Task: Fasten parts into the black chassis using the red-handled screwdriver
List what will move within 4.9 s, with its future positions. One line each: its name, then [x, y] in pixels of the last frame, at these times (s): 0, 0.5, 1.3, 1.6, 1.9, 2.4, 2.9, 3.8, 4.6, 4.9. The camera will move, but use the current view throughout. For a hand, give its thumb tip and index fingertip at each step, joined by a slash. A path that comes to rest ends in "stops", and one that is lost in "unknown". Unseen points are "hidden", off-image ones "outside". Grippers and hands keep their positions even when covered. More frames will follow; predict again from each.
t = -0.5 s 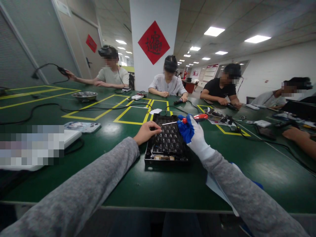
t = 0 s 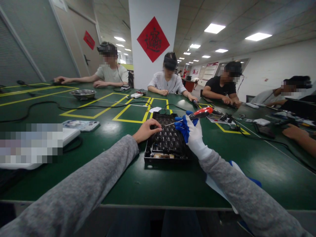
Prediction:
red-handled screwdriver: [192, 117] [190, 116] [190, 117] [182, 121] [178, 122] [177, 123] [177, 124] [178, 122] [174, 121] [174, 121]
left hand: [162, 130]/[161, 129] [161, 130]/[160, 129] [157, 127]/[160, 127] [149, 133]/[156, 142] [148, 133]/[155, 146] [150, 137]/[153, 152] [151, 137]/[153, 153] [162, 142]/[156, 146] [163, 142]/[161, 147] [162, 140]/[162, 147]
right hand: [187, 115]/[188, 112] [185, 116]/[186, 112] [186, 115]/[181, 115] [179, 119]/[173, 120] [174, 123]/[169, 124] [171, 126]/[167, 125] [171, 126]/[166, 125] [173, 123]/[168, 121] [172, 123]/[165, 122] [173, 122]/[166, 121]

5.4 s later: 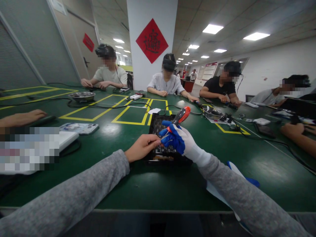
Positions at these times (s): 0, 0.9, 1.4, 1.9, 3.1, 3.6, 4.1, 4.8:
left hand: [161, 142]/[161, 147] [163, 147]/[156, 151] [164, 147]/[158, 151] [162, 145]/[161, 151] [163, 145]/[164, 151] [163, 145]/[164, 151] [162, 145]/[164, 151] [163, 147]/[161, 152]

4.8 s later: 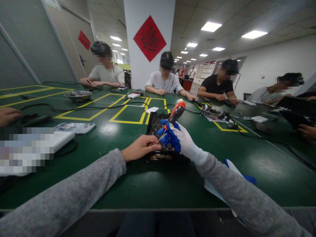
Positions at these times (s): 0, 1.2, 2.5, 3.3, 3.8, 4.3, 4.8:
red-handled screwdriver: [170, 122] [172, 121] [178, 122] [184, 120] [184, 120] [181, 120] [183, 118]
left hand: [161, 146]/[158, 151] [162, 146]/[157, 150] [151, 133]/[141, 139] [158, 139]/[155, 137] [156, 137]/[155, 136] [156, 138]/[156, 137] [156, 138]/[157, 133]
right hand: [169, 124]/[163, 121] [170, 123]/[163, 120] [174, 123]/[172, 121] [180, 121]/[176, 117] [180, 122]/[176, 118] [174, 124]/[171, 119] [176, 122]/[175, 117]

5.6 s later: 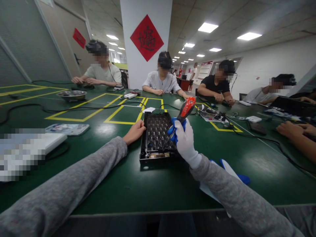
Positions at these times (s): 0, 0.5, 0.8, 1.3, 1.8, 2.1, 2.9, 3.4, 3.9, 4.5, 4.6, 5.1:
red-handled screwdriver: [181, 118] [179, 119] [178, 120] [180, 119] [176, 118] [175, 117] [176, 118] [175, 117] [174, 115] [173, 117] stops
left hand: [144, 128]/[142, 128] [150, 128]/[152, 137] [153, 133]/[158, 146] [156, 133]/[159, 147] [165, 146]/[165, 146] stops
right hand: [177, 121]/[174, 122] [176, 121]/[172, 122] [174, 122]/[171, 123] [177, 121]/[173, 121] [174, 121]/[171, 120] [174, 120]/[169, 118] [175, 120]/[168, 119] [176, 119]/[169, 118] [174, 120]/[167, 119] [172, 121]/[166, 121] stops

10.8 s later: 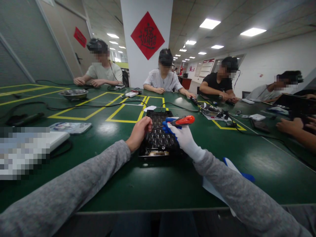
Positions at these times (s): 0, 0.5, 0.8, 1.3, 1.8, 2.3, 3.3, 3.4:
red-handled screwdriver: [175, 122] [180, 121] [184, 120] [187, 119] [188, 119] [184, 120] [177, 122] [178, 121]
left hand: [152, 119]/[153, 125] [155, 127]/[157, 126] [158, 133]/[159, 127] [160, 130]/[161, 129] [162, 133]/[160, 131] [162, 135]/[161, 133] [161, 135]/[160, 131] [161, 135]/[160, 129]
right hand: [170, 123]/[169, 120] [173, 121]/[172, 119] [179, 118]/[177, 117] [182, 117]/[179, 116] [184, 116]/[183, 112] [176, 121]/[178, 113] [170, 126]/[167, 120] [171, 125]/[168, 119]

